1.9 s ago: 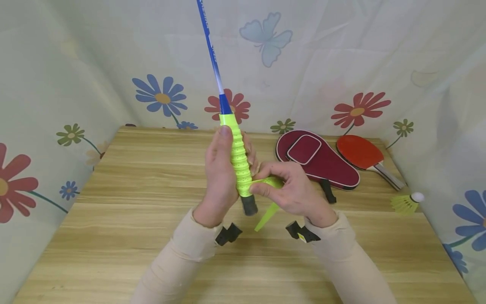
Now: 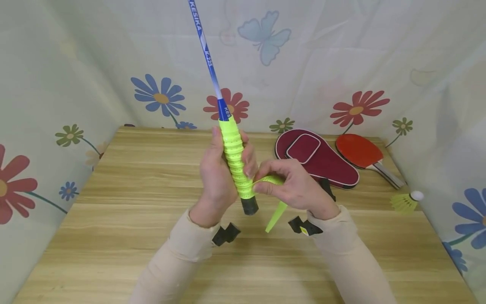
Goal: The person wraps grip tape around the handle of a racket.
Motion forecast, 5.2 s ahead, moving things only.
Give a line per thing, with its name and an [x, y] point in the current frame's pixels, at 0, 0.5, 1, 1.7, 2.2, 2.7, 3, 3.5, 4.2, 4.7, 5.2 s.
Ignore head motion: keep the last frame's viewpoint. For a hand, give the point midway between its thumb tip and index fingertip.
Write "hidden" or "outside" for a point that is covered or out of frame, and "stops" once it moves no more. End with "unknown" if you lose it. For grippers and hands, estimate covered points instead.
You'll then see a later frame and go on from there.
blue badminton racket: [223, 110] [227, 111] [219, 109] [230, 111] [238, 114] [236, 110] [238, 112] [235, 115] [238, 114] [235, 114] [227, 110]
left hand: [226, 132] [228, 133] [238, 134] [243, 135] [244, 135] [234, 134] [237, 134] [245, 136] [247, 141] [243, 134] [237, 128]

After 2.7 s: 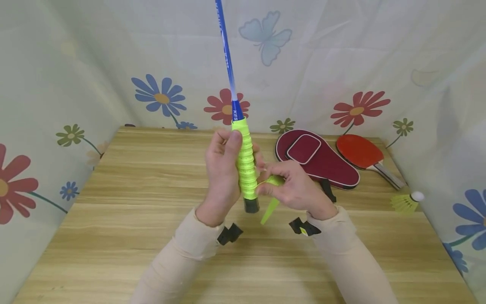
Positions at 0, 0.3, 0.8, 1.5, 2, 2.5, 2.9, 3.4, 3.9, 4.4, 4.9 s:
blue badminton racket: [237, 111] [239, 113] [236, 116] [239, 115] [236, 115] [228, 111] [237, 111] [235, 106] [233, 108] [229, 109] [226, 110]
left hand: [235, 135] [237, 135] [246, 137] [248, 142] [244, 135] [238, 129] [241, 130] [233, 130] [235, 128] [232, 124] [230, 126]

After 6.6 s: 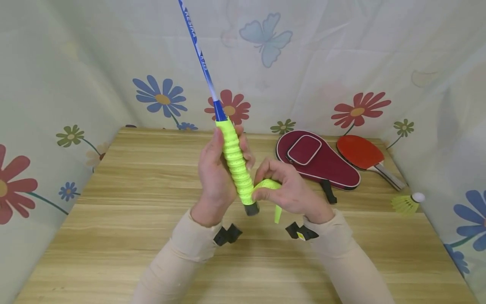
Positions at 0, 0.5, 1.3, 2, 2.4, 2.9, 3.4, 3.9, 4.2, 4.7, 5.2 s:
blue badminton racket: [219, 111] [217, 114] [216, 108] [218, 108] [218, 110] [221, 113] [220, 110] [225, 94] [233, 92] stops
neon yellow grip tape: [248, 183] [246, 185] [246, 180] [245, 182] [245, 182] [247, 186] [248, 183] [248, 172] [247, 171] stops
left hand: [226, 129] [224, 133] [227, 129] [227, 129] [227, 131] [233, 138] [233, 134] [235, 122] [239, 121] [235, 119] [234, 121]

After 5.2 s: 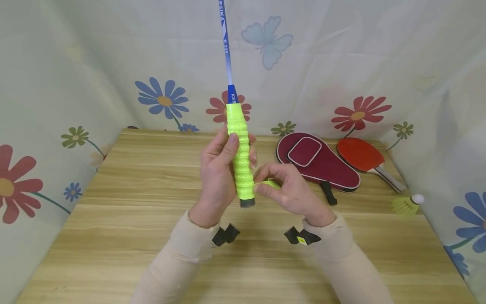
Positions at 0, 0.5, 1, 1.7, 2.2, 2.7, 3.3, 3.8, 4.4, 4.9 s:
blue badminton racket: [232, 95] [230, 95] [231, 94] [222, 99] [231, 102] [222, 103] [226, 104] [228, 104] [233, 99] [226, 101]
left hand: [234, 123] [232, 125] [242, 125] [241, 130] [242, 129] [234, 128] [232, 134] [233, 130] [242, 127] [237, 129]
right hand: [249, 187] [243, 188] [244, 184] [244, 190] [246, 191] [249, 196] [245, 197] [244, 199] [247, 197] [245, 193]

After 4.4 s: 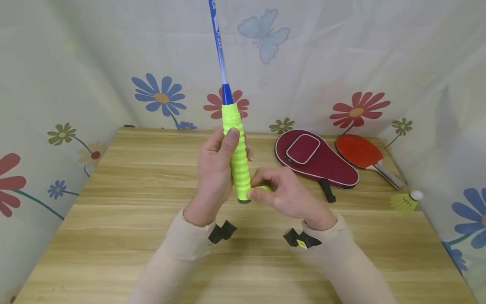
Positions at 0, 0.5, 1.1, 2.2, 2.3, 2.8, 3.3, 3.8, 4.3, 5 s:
blue badminton racket: [227, 95] [220, 96] [222, 97] [211, 98] [207, 99] stops
neon yellow grip tape: [240, 168] [238, 168] [236, 170] [234, 169] [232, 169] [233, 168] [232, 166] [230, 164] [228, 163] [225, 166]
left hand: [237, 123] [232, 125] [226, 123] [224, 124] [223, 127] [222, 127] [222, 126] [220, 124] [217, 118] [214, 123]
right hand: [243, 193] [240, 190] [240, 196] [242, 194] [242, 195] [240, 193] [241, 193] [242, 194] [244, 195] [241, 205]

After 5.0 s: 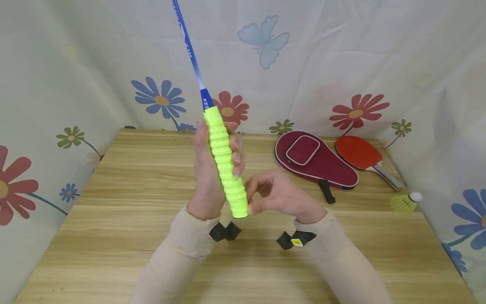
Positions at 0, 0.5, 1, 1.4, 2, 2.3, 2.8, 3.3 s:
blue badminton racket: [207, 100] [205, 100] [214, 104] [226, 103] [205, 139] [232, 190] [241, 213] hidden
neon yellow grip tape: [226, 166] [224, 165] [233, 163] [262, 160] [315, 192] [335, 213] [336, 221] hidden
left hand: [215, 124] [214, 125] [228, 128] [255, 146] [245, 195] [209, 188] [191, 181] unknown
right hand: [241, 205] [241, 203] [245, 172] [253, 164] [305, 197] [326, 216] [327, 223] unknown

